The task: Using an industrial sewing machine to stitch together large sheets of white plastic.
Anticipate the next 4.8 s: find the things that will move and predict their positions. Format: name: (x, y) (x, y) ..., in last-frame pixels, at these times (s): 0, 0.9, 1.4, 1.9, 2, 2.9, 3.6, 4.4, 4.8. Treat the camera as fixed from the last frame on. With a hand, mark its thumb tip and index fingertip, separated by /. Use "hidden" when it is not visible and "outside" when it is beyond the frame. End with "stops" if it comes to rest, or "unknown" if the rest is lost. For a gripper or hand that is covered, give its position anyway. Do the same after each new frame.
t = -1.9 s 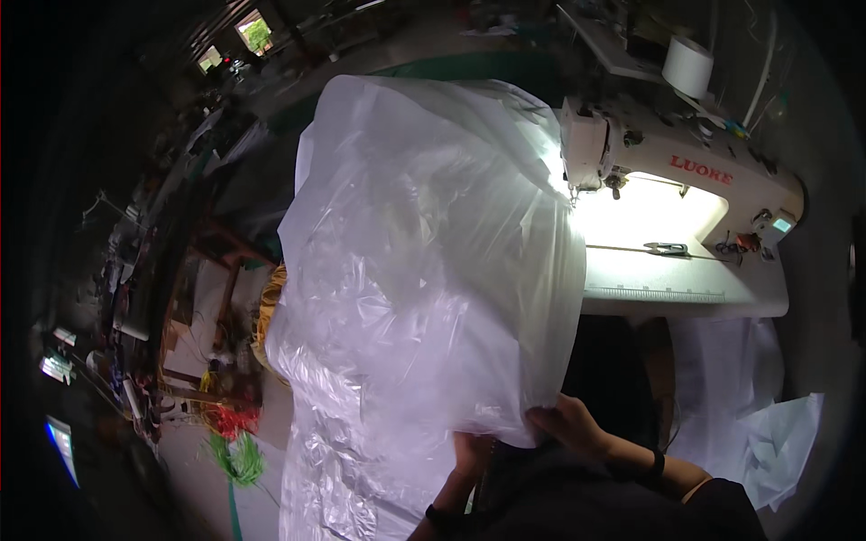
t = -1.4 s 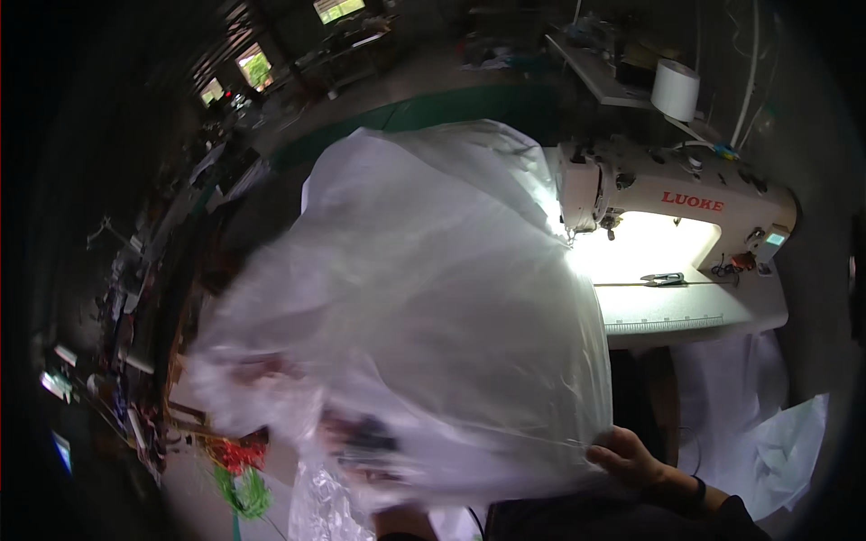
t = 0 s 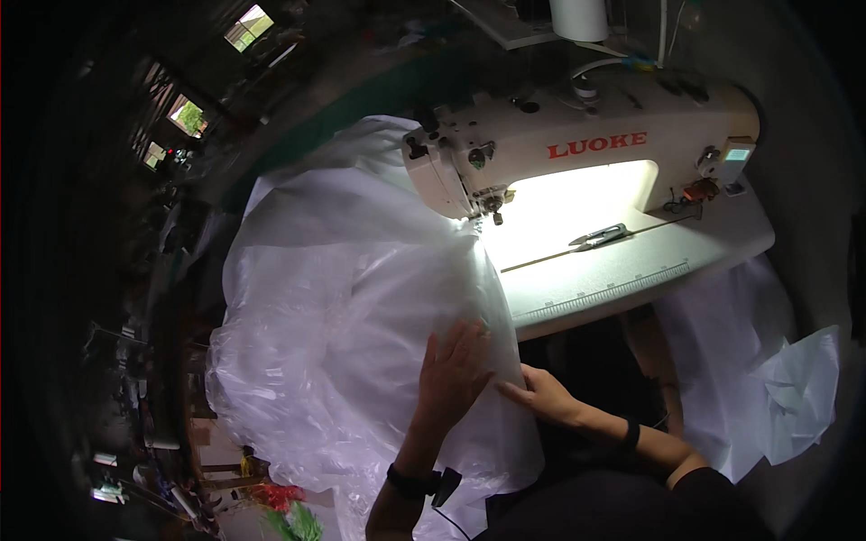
large white plastic sheeting: (372, 325) (316, 328) (326, 338) (351, 413) (357, 417) (383, 400) (374, 385) (376, 379) (381, 379)
left hand: (488, 373)/(486, 336) (187, 260)/(182, 236) (489, 531)/(497, 532) (512, 462)/(520, 433) (406, 381)/(398, 349) (495, 314)/(494, 286) (486, 278)/(481, 254) (479, 281)/(484, 258) (472, 279)/(480, 255)
right hand: (502, 390)/(499, 374) (503, 377)/(509, 376) (508, 372)/(508, 370) (527, 417)/(543, 412) (536, 416)/(546, 425) (547, 370)/(544, 357) (501, 286)/(515, 280) (490, 258)/(485, 243) (507, 301)/(498, 280)

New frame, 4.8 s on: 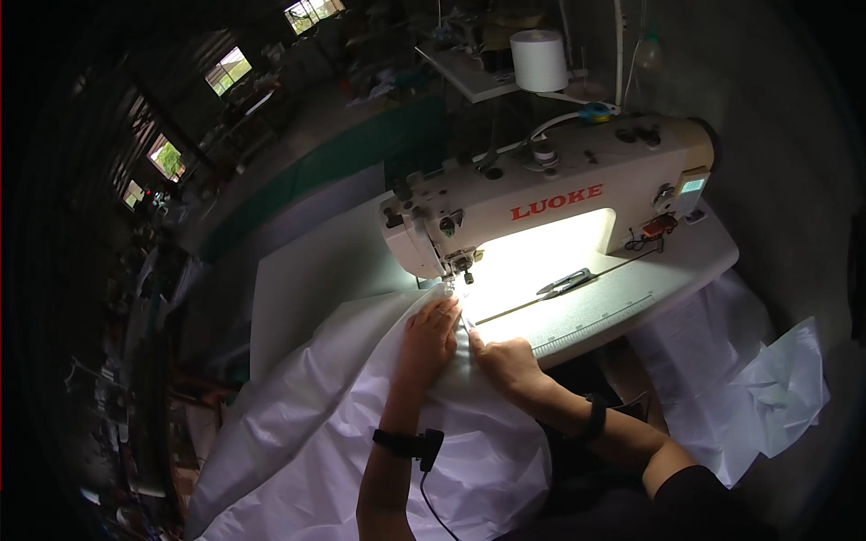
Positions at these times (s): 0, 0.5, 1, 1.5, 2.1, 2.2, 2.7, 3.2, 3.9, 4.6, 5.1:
large white plastic sheeting: (372, 426) (370, 430) (401, 428) (397, 445) (397, 445) (397, 445) (397, 445) (380, 440) (369, 452) (374, 458) (366, 463)
left hand: (450, 331)/(456, 308) (405, 337)/(405, 316) (466, 435)/(469, 415) (576, 456)/(570, 410) (595, 448)/(584, 436) (599, 452)/(589, 437) (580, 474)/(573, 447) (460, 498)/(459, 478) (422, 501)/(415, 478) (465, 509)/(466, 504) (475, 514)/(479, 505)
right hand: (484, 349)/(474, 330) (465, 333)/(459, 314) (580, 255)/(551, 244) (592, 263)/(600, 259) (478, 342)/(481, 340) (486, 340)/(491, 337) (649, 258)/(626, 240) (549, 423)/(554, 429) (503, 476)/(504, 469) (524, 526)/(507, 515) (541, 518)/(533, 503)

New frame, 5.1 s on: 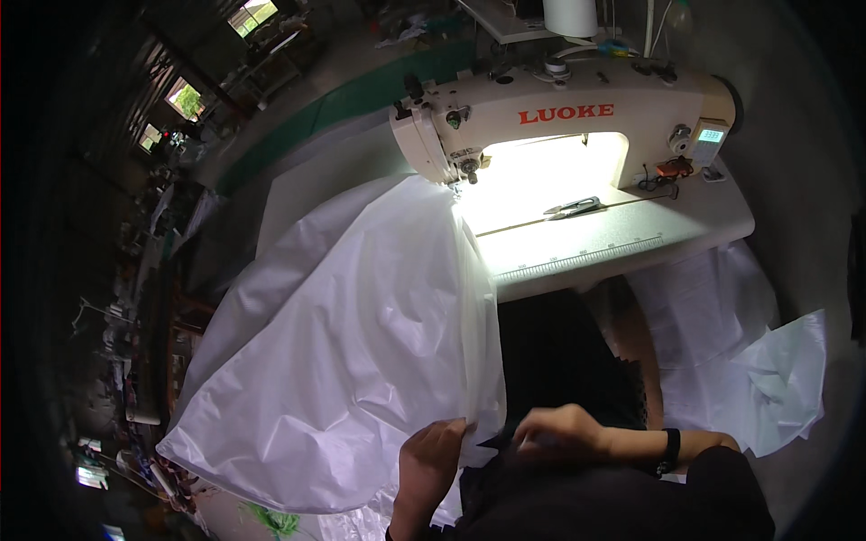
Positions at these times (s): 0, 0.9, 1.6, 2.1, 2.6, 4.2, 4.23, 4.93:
large white plastic sheeting: (349, 352) (352, 349) (358, 314) (358, 307) (355, 309) (311, 288) (308, 290) (295, 293)
left hand: (456, 436)/(462, 425) (497, 440)/(496, 429) (486, 371)/(484, 374) (487, 290)/(489, 279) (487, 382)/(475, 340) (438, 387)/(427, 376) (433, 388)/(423, 377) (380, 431)/(380, 403)
right hand: (524, 454)/(519, 437) (518, 471)/(520, 458) (488, 290)/(487, 266) (475, 224)/(480, 229) (466, 343)/(453, 338) (351, 268)/(346, 263) (368, 280)/(361, 274) (490, 402)/(478, 365)

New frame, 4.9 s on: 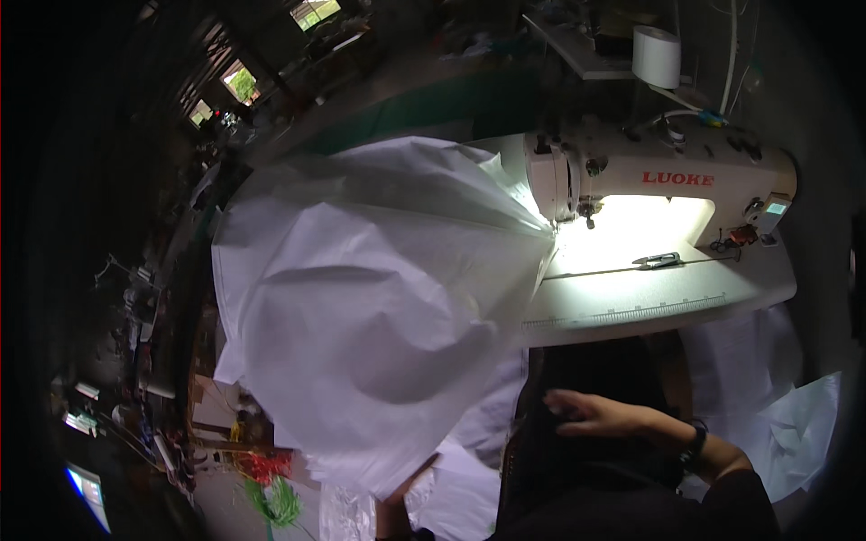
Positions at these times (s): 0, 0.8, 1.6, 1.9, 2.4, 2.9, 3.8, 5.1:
large white plastic sheeting: (379, 304) (433, 317) (437, 319) (429, 321) (437, 319) (437, 324) (453, 334) (438, 317)
left hand: (444, 453)/(445, 425) (445, 370)/(414, 335) (459, 442)/(462, 443) (510, 395)/(483, 371) (471, 462)/(477, 454) (487, 469)/(482, 457) (507, 480)/(497, 475) (525, 481)/(535, 472)
right hand: (562, 435)/(550, 398) (607, 453)/(604, 437) (589, 451)/(588, 447) (577, 462)/(575, 458) (573, 481)/(565, 476) (582, 452)/(591, 445) (560, 481)/(564, 474) (549, 463)/(561, 457)

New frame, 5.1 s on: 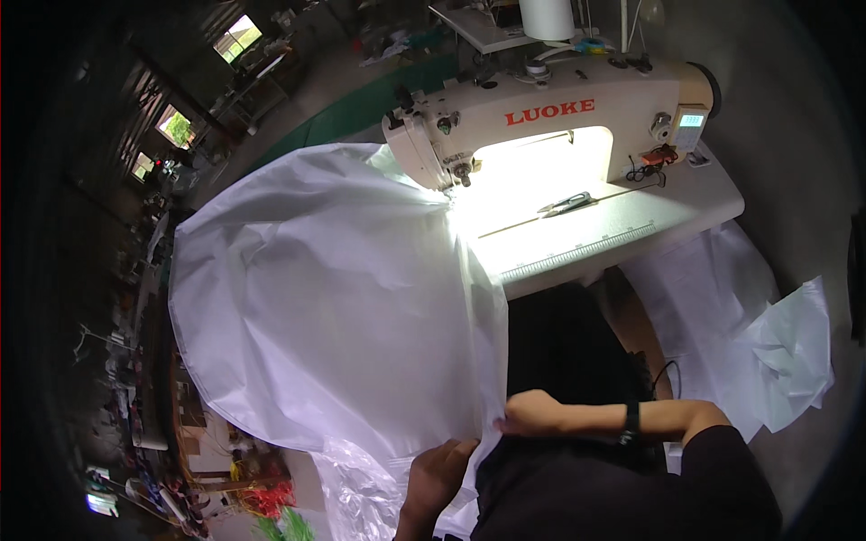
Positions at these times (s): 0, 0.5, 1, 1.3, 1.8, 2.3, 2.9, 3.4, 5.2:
large white plastic sheeting: (345, 311) (342, 314) (337, 312) (331, 303) (318, 290) (329, 290) (348, 304) (348, 301) (334, 307)
left hand: (467, 455)/(472, 444) (491, 454)/(493, 445) (521, 442)/(521, 439) (505, 420)/(503, 420) (475, 306)/(476, 304) (451, 345)/(435, 325) (427, 347)/(405, 335) (442, 345)/(438, 343) (459, 403)/(445, 397)
right hand: (496, 434)/(511, 426) (511, 493)/(516, 482) (480, 338)/(477, 326) (484, 302)/(480, 268) (462, 248)/(470, 245) (488, 349)/(496, 340) (556, 339)/(558, 348) (501, 347)/(514, 328) (519, 345)/(504, 317)

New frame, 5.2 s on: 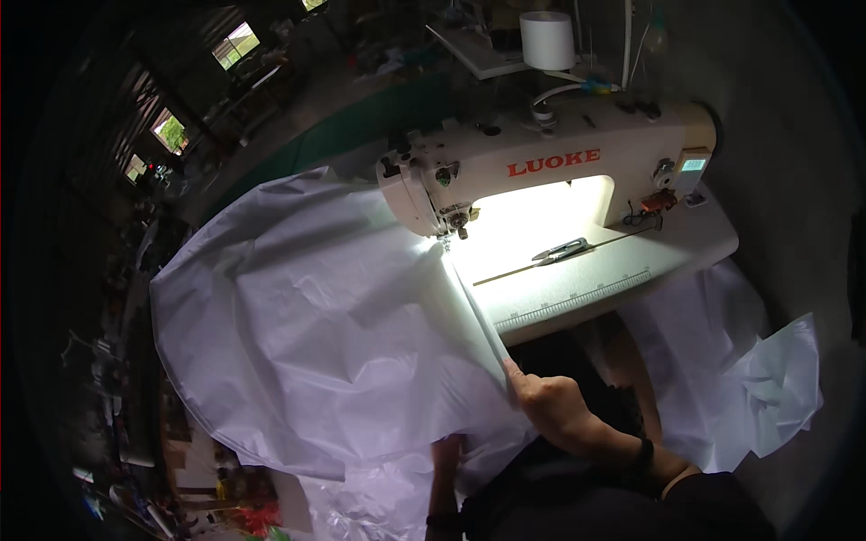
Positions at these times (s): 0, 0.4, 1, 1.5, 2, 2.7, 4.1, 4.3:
large white plastic sheeting: (338, 338) (340, 333) (326, 334) (324, 332) (321, 329) (323, 331) (321, 297) (339, 282)
left hand: (457, 434)/(444, 428) (347, 440)/(344, 433) (355, 341)/(343, 347) (460, 299)/(467, 276) (455, 295)/(469, 276) (460, 314)/(472, 297) (368, 249)/(363, 246) (352, 280)/(350, 274)
right hand: (522, 389)/(509, 362) (497, 378)/(490, 346) (469, 280)/(471, 267) (470, 299)/(469, 295) (487, 220)/(491, 236) (493, 284)/(493, 282) (474, 383)/(468, 380) (466, 422)/(463, 412)

